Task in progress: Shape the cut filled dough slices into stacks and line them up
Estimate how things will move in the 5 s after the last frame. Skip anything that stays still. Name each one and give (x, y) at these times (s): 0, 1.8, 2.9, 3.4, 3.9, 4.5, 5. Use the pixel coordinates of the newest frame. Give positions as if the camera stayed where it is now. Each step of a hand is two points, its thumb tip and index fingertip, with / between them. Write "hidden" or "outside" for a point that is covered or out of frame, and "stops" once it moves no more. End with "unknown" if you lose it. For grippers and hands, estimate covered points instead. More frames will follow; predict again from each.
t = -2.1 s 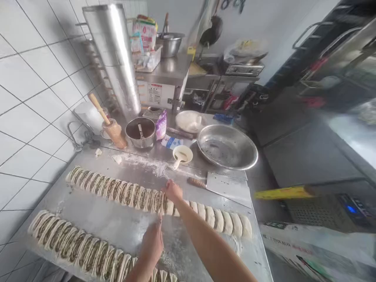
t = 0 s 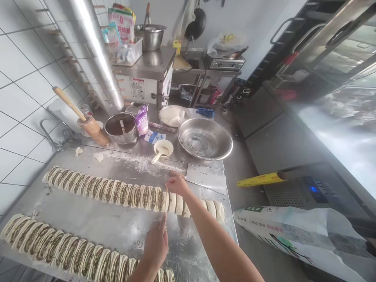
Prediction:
thin wooden chopstick: (166, 204) (181, 210) (189, 213) (190, 211) (197, 216) (206, 218) (206, 219)
left hand: (161, 229)/(163, 213) (179, 235)/(179, 219) (187, 238)/(188, 222) (189, 239)/(190, 224) unknown
right hand: (165, 184)/(168, 186) (181, 190)/(184, 193) (190, 194)/(192, 196) (191, 194)/(194, 196) (195, 196)/(197, 196) (204, 195)/(207, 198) (205, 198)/(210, 201)

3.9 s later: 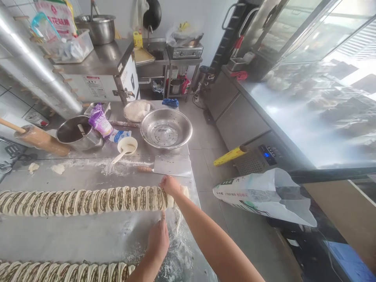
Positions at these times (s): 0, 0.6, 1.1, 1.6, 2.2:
thin wooden chopstick: (163, 202) (168, 202) (169, 203) (172, 199) (177, 200)
right hand: (160, 185)/(163, 184) (165, 182)/(169, 184) (169, 184)/(173, 186) (171, 182)/(174, 184) (175, 183)/(177, 183)

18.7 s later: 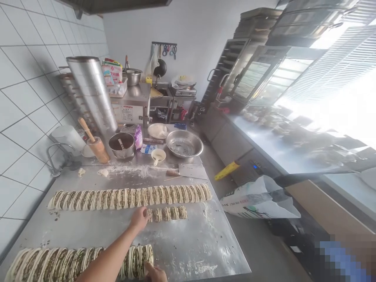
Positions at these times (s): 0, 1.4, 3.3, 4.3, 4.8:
filled dough slice stack: (147, 259) outside (139, 216) stops
filled dough slice stack: hidden hidden outside (121, 232) (130, 216)
filled dough slice stack: hidden hidden hidden (127, 267) (129, 257)
left hand: (150, 214)/(147, 209) outside outside/(133, 258) (128, 233)/(126, 225) (132, 215)/(131, 209)
right hand: (144, 261)/(149, 273) outside outside (139, 257)/(143, 258) (125, 257)/(130, 265)

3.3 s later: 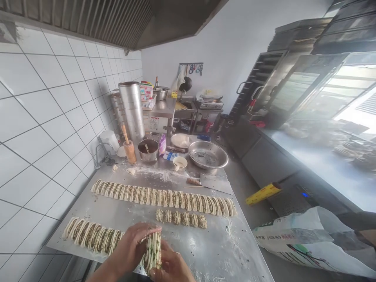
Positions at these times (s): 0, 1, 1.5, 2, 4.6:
filled dough slice stack: (153, 251) (147, 218) (152, 212) stops
filled dough slice stack: hidden (149, 248) (149, 247) (153, 236) (140, 208)
left hand: (150, 240)/(160, 228) (152, 219)/(150, 215) (154, 211)/(152, 207) (149, 233)/(156, 220) (135, 239)/(144, 228)
right hand: (150, 275)/(146, 269) (161, 243)/(163, 247) (146, 246)/(150, 255) (154, 237)/(148, 241) unknown

